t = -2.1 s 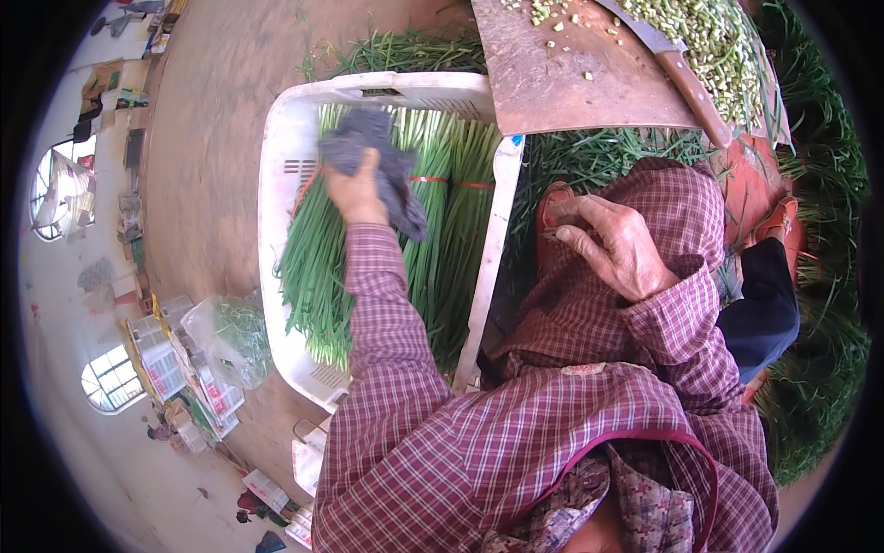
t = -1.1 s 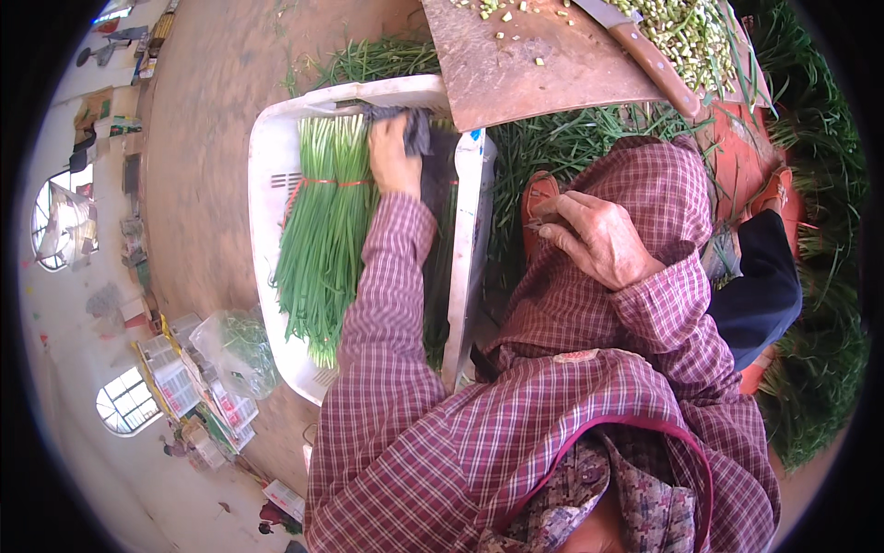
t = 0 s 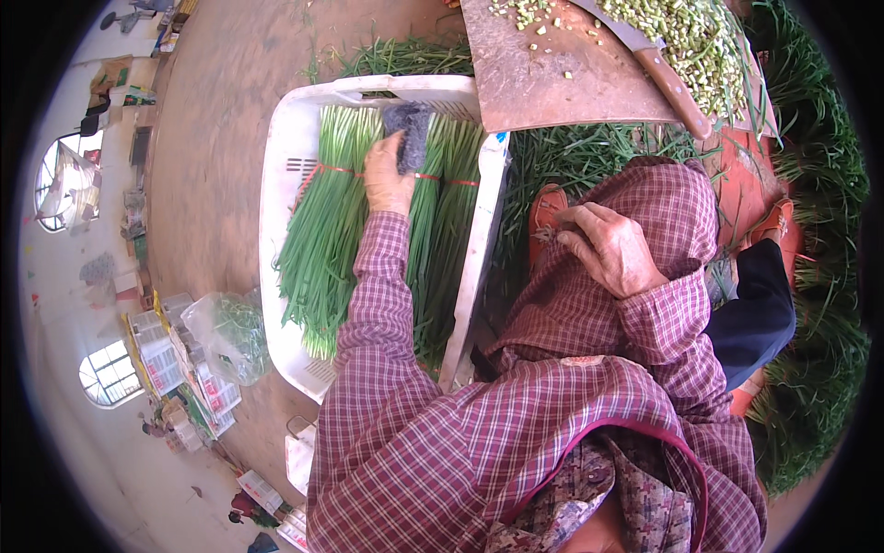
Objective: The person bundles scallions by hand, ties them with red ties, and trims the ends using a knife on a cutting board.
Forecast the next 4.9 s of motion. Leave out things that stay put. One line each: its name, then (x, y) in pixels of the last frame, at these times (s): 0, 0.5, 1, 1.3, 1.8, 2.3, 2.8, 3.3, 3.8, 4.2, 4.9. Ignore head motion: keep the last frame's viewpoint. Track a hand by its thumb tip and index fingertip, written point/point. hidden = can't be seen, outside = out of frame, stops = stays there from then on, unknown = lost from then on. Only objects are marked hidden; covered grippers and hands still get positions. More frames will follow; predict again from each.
gray cloth rag: (407, 131) (330, 124) (499, 210) (555, 272) (563, 282) (575, 238) (388, 113) (393, 224) (376, 162) (343, 346) (402, 291)
left hand: (411, 154)/(397, 123) (323, 118)/(299, 113) (536, 255)/(511, 165) (384, 138)/(385, 133) (407, 113)/(397, 111) (537, 178)/(456, 60) (373, 146)/(362, 101) (382, 233)/(380, 209) (367, 186)/(372, 157) (328, 361)/(329, 344) (388, 301)/(393, 288)
right hand: (565, 238)/(564, 221) (567, 238)/(567, 220) (525, 268)/(539, 162) (567, 261)/(553, 193) (573, 283)/(561, 222) (586, 226)/(590, 175) (561, 236)/(566, 180) (564, 256)/(561, 228) (575, 265)/(571, 240) (562, 281)/(554, 259) (575, 302)/(573, 274)

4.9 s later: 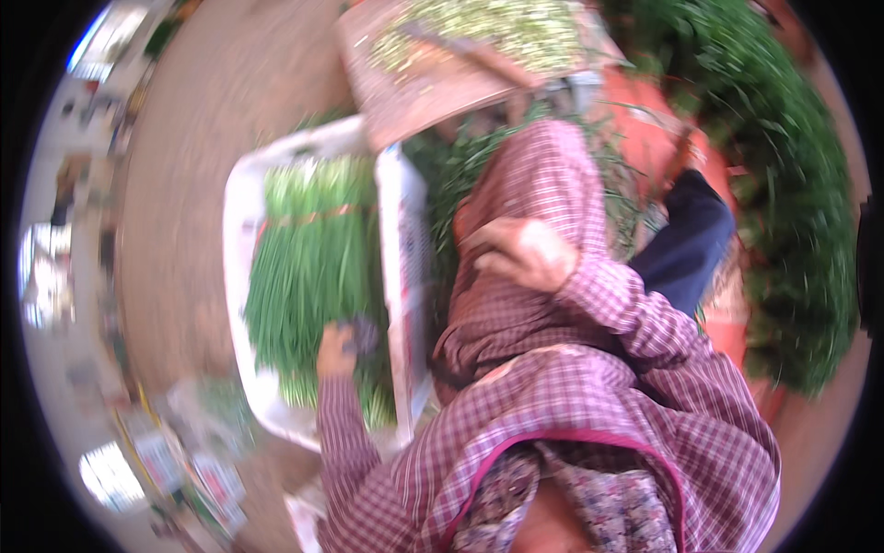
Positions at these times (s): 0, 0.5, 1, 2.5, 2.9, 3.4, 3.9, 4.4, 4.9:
gray cloth rag: (360, 335) (478, 257) (484, 280) (533, 291) stops
scallion bundle with red tie: hidden hidden hidden (770, 22) outside (428, 58) (503, 24) (452, 64) (421, 76)
left hand: (349, 345)/(351, 332) (469, 287)/(484, 240) (486, 290)/(490, 260) (627, 41)/outside (421, 22)/(434, 18) (431, 71)/(396, 43) (509, 42)/outside (449, 112)/(445, 85) (451, 122)/(431, 95)
right hand: (483, 265)/(475, 244) (638, 231)/(634, 217) (747, 257)/(751, 272) unknown

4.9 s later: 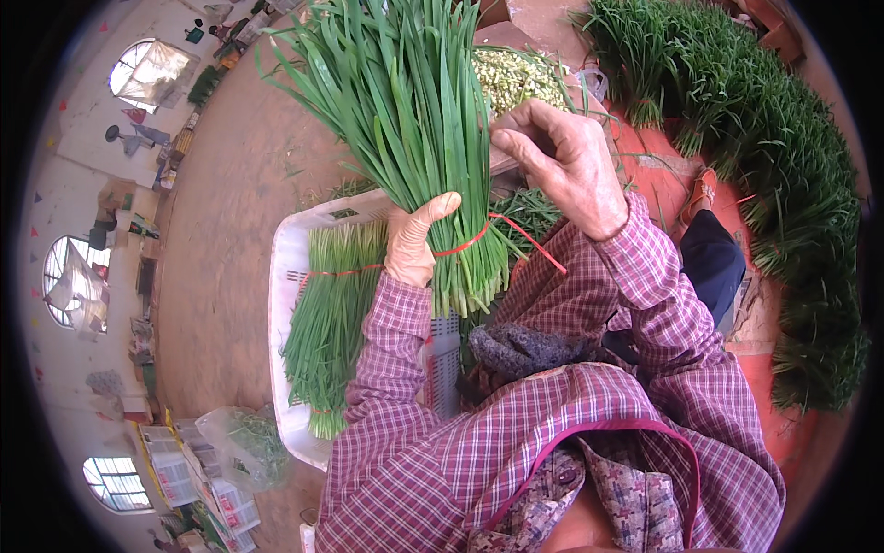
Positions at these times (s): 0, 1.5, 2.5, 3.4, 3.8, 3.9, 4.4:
scallion bundle with red tie: (425, 159) (438, 152) (442, 160) (440, 167) (445, 169) (444, 171) (440, 177)
left hand: (447, 200)/(437, 174) (472, 214)/(442, 177) (472, 232)/(439, 189) (468, 249)/(441, 206) (472, 254)/(444, 209) (471, 255)/(444, 210) (463, 262)/(438, 218)
right hand: (498, 146)/(505, 133) (476, 88)/(481, 94) (472, 123)/(478, 108) (581, 37)/(573, 29) (614, 13)/(593, 15) (608, 25)/(586, 24) (615, 13)/(588, 16)

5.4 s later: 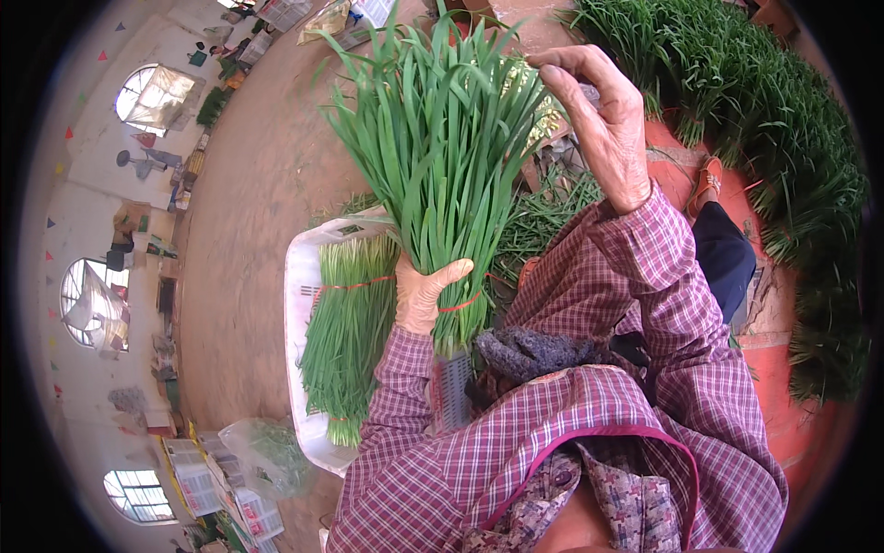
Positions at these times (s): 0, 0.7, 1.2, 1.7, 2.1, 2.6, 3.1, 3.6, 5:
scallion bundle with red tie: (439, 191) (442, 193) (443, 190) (446, 191) (429, 199) (438, 180) (403, 203) (423, 178) (419, 229)
left hand: (468, 265)/(439, 224) (471, 267)/(444, 227) (472, 264)/(439, 224) (476, 266)/(444, 226) (459, 259)/(437, 226) (411, 207)/(410, 184) (370, 197)/(395, 180) (368, 205)/(400, 171) (372, 202)/(391, 164)
right hand: (538, 80)/(537, 56) (489, 15)/(487, 5) (423, 89)/(423, 63) (429, 99)/(437, 84) (550, 36)/(552, 16) (456, 153)/(469, 120) (493, 162)/(501, 134) (444, 239)/(438, 192) (462, 170)/(452, 142)

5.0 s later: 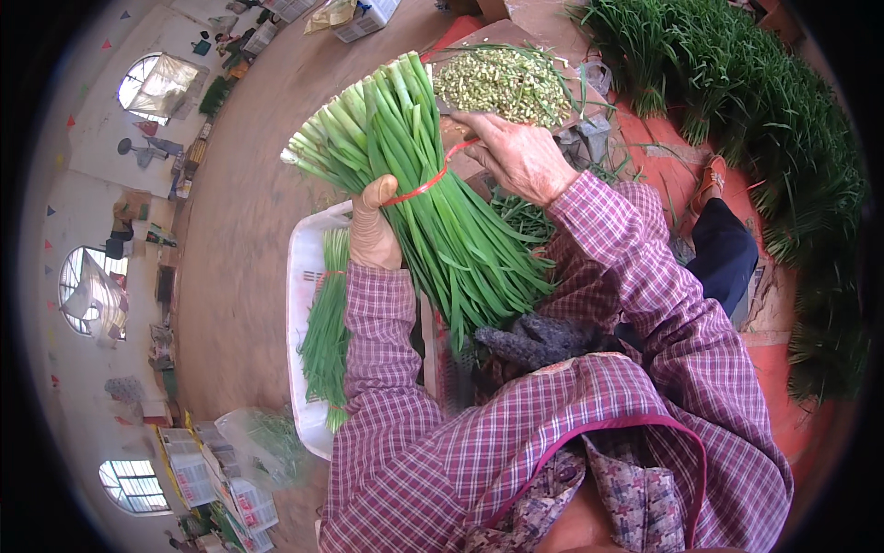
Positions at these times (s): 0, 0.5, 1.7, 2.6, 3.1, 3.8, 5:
scallion bundle with red tie: (431, 205) (443, 241) (483, 257) (491, 269) (489, 277) (485, 280) (381, 193)
knife with wooden handle: (474, 126) (474, 126) (474, 126) (474, 126) (474, 126) (474, 126) (492, 105)
left hand: (385, 173)/(404, 140) (408, 189)/(437, 173) (478, 209)/(471, 183) (512, 224)/(502, 188) (513, 237)/(498, 196) (506, 239)/(492, 199) (453, 177)/(412, 132)
right hand: (476, 148)/(466, 119) (487, 143)/(474, 130) (495, 125)/(482, 101) (512, 58)/(506, 45) (496, 152)/(497, 133) (507, 93)/(505, 80) (509, 139)/(518, 120)

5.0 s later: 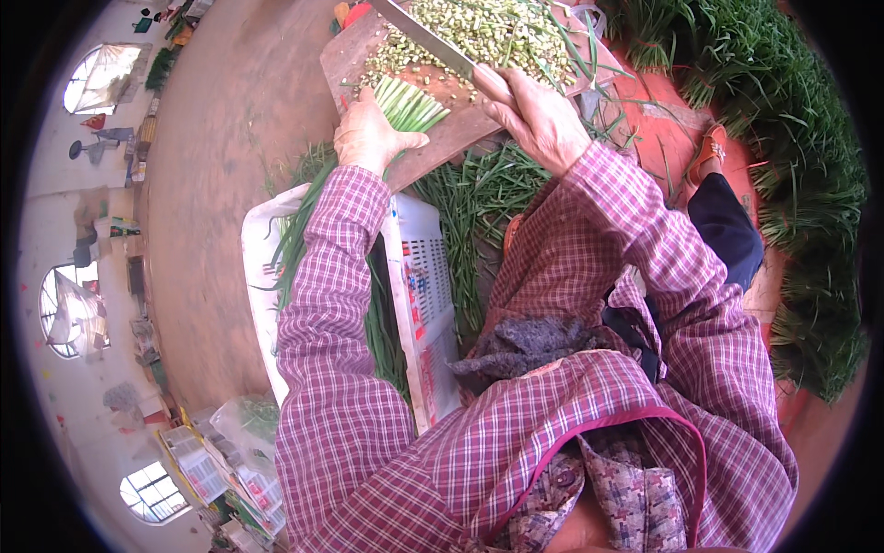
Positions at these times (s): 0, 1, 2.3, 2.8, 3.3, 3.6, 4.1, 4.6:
scallion bundle with red tie: (338, 169) (334, 178) (340, 169) (335, 221) (393, 184) (395, 193) (407, 193) (392, 218)
knife with wooden handle: (472, 72) (483, 142) (453, 109) (475, 118) stops
left hand: (419, 142)/(369, 94) (423, 142)/(370, 91) (428, 144)/(386, 105) (313, 132)/(305, 91) (370, 205)/(332, 97) (424, 221)/(380, 152) (441, 223)/(388, 161) (365, 225)/(377, 184)
right hand: (488, 106)/(499, 81) (517, 179)/(516, 143) (459, 129)/(471, 115) (446, 110)/(450, 44) (359, 133)/(366, 68) (381, 132)/(382, 61) (353, 18)/outside unknown

